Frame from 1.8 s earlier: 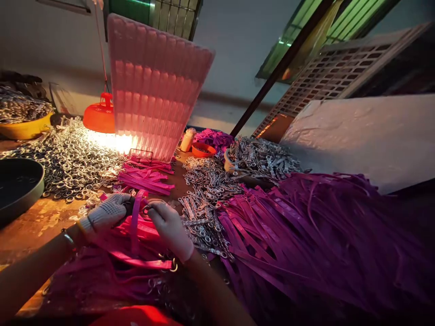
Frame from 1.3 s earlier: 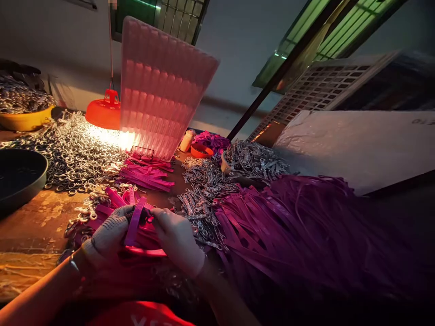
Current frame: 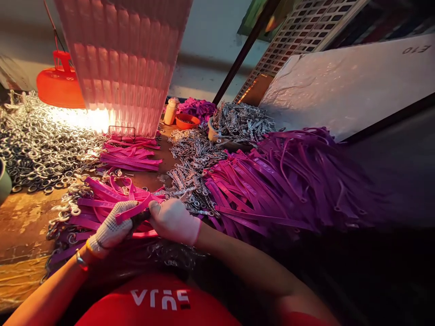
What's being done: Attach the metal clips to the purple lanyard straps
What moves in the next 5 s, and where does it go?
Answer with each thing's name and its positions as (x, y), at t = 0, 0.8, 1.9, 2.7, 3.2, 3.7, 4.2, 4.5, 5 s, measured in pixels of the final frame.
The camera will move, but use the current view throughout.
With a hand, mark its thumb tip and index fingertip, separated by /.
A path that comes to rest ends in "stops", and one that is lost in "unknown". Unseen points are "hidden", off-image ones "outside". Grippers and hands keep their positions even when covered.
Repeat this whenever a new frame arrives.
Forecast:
purple lanyard strap: (135, 211) (152, 233) hidden hidden hidden hidden hidden hidden hidden
purple lanyard strap: hidden hidden hidden hidden hidden hidden (157, 231) (147, 232) (143, 231)
metal clip: hidden (174, 188) (136, 202) (138, 216) (159, 213) (181, 206) (164, 211) (157, 199) (148, 194)
handful of metal rings: hidden hidden (125, 222) (118, 245) (136, 242) hidden hidden hidden hidden
left hand: (148, 210)/(150, 217) (141, 223)/(157, 210) (132, 203)/(136, 202) (135, 212)/(133, 228) (152, 214)/(152, 219) (170, 235)/(174, 230) (163, 217)/(162, 221) (155, 205)/(154, 210) (140, 199)/(142, 202)
right hand: (150, 216)/(153, 213) (181, 191)/(176, 189) (140, 205)/(134, 199) (145, 214)/(143, 212) (160, 215)/(163, 219) (190, 213)/(181, 203) (169, 214)/(162, 209) (155, 207)/(155, 192) (142, 200)/(150, 195)

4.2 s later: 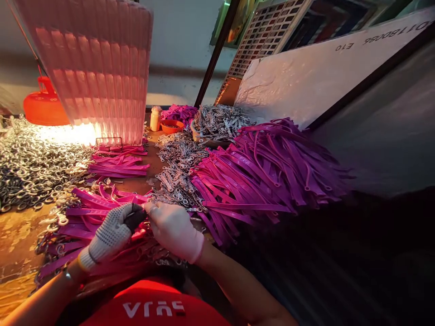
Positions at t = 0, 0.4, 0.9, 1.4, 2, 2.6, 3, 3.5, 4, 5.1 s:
purple lanyard strap: (140, 231) (132, 233) (128, 233) (121, 217) hidden hidden hidden hidden hidden hidden
purple lanyard strap: hidden hidden hidden hidden hidden hidden hidden hidden (130, 167) (111, 187)
metal clip: (147, 211) (141, 201) (132, 198) (150, 205) hidden hidden hidden hidden hidden hidden
metal clip: hidden hidden hidden hidden (153, 178) (131, 200) (137, 200) (142, 184) (144, 194) (129, 199)
handful of metal rings: hidden hidden hidden hidden (125, 201) (120, 222) hidden hidden hidden hidden
left hand: (145, 216)/(144, 221) (137, 206)/(138, 212) (124, 203)/(125, 206) unknown
right hand: (151, 213)/(145, 210) (139, 209)/(139, 195) (127, 204)/(135, 198) (148, 200)/(157, 200) (156, 178)/(154, 179) (132, 198)/(125, 197) (141, 202)/(136, 196) (142, 187)/(146, 197) (145, 196)/(145, 203) (130, 203)/(128, 194)

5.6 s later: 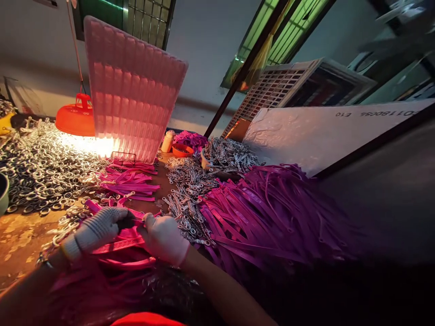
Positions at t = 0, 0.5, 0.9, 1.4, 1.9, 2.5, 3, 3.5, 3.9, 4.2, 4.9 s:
purple lanyard strap: hidden hidden hidden hidden hidden hidden hidden hidden (105, 205) (140, 243) (136, 237)
metal clip: hidden hidden (166, 198) (157, 213) (159, 214) (157, 222) (171, 205) (170, 199) (153, 206) (147, 215) (144, 223)
handful of metal rings: hidden hidden (120, 246) (132, 242) hidden hidden (153, 219) hidden hidden hidden hidden
left hand: (129, 221)/(134, 224) (113, 223)/(122, 203) (134, 227)/(141, 218) (141, 221)/(153, 210) (152, 232)/(158, 213) (157, 229)/(160, 215) (164, 202)/(166, 197) unknown
right hand: (141, 227)/(148, 223) (165, 201)/(166, 202) (170, 196)/(167, 195) (155, 227)/(153, 213) (154, 227)/(153, 230) (158, 227)/(156, 232) (168, 208)/(166, 216) (172, 204)/(167, 200) (158, 209)/(152, 202) (153, 221)/(148, 216) (150, 231)/(150, 223)

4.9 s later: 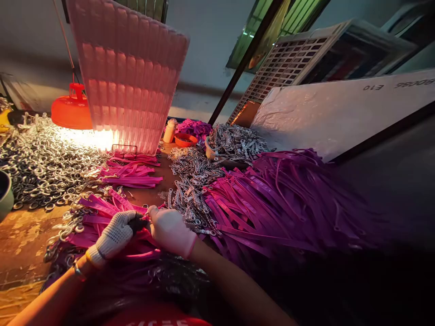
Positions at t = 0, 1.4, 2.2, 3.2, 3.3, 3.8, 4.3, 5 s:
purple lanyard strap: (139, 231) (129, 220) hidden hidden hidden hidden hidden hidden
purple lanyard strap: hidden hidden hidden hidden hidden hidden (140, 175) (146, 226)
metal clip: (147, 216) (168, 232) hidden hidden hidden hidden hidden hidden
metal clip: hidden hidden (165, 198) (144, 212) (145, 213) (162, 210) (177, 199) (155, 208)
left hand: (143, 225)/(144, 229) (88, 206)/(92, 200) (140, 212)/(142, 225) (144, 220)/(145, 220) (143, 221)/(143, 223) (157, 210)/(157, 211) (162, 180)/(161, 181) (154, 219)/(155, 221)
right hand: (153, 224)/(152, 216) (164, 241)/(175, 236) (171, 200)/(166, 201) (145, 215)/(139, 211) (147, 215)/(142, 207) (160, 213)/(164, 220) (180, 200)/(173, 196) (160, 212)/(156, 209)

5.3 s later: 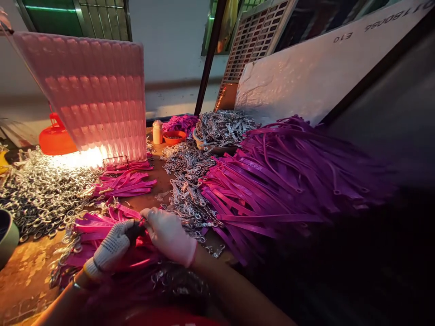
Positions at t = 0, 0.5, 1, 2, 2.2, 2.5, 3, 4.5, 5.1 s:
purple lanyard strap: (136, 222) (138, 243) (126, 229) hidden hidden hidden hidden hidden hidden
purple lanyard strap: hidden hidden hidden hidden hidden hidden (133, 183) (124, 227) (119, 230)
metal clip: (143, 220) (147, 229) hidden hidden hidden hidden hidden hidden hidden
metal clip: hidden hidden hidden (154, 199) (142, 216) (141, 222) (155, 214) (141, 230) (160, 232)
right hand: (146, 224)/(143, 218) (148, 239)/(152, 236) (162, 205)/(169, 207) (155, 199)/(151, 199) (143, 220)/(135, 216) (142, 228)/(145, 231) (154, 215)/(154, 225) (143, 241)/(147, 233) (153, 237)/(161, 233)

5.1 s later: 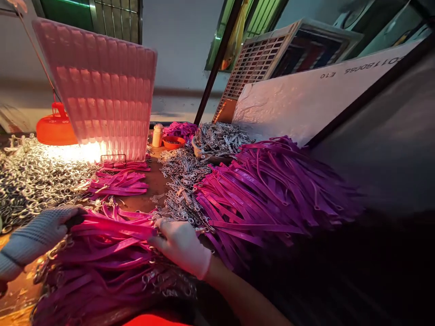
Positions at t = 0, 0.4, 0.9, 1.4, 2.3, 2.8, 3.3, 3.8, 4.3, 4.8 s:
purple lanyard strap: hidden hidden hidden hidden hidden hidden (125, 237) (134, 235) (134, 238) (127, 219)
metal clip: hidden (166, 204) (148, 204) (140, 218) (153, 206) (148, 207) (143, 207) (142, 214) (145, 223) (162, 218)
handful of metal rings: hidden (119, 225) hidden hidden (138, 219) hidden hidden hidden hidden hidden
right hand: (149, 235)/(157, 232) (167, 202)/(166, 203) (149, 208)/(145, 202) (145, 220)/(139, 209) (152, 209)/(152, 211) (159, 213)/(155, 210) (151, 208)/(144, 208) (143, 215)/(140, 209) (145, 230)/(149, 227) (161, 208)/(170, 209)

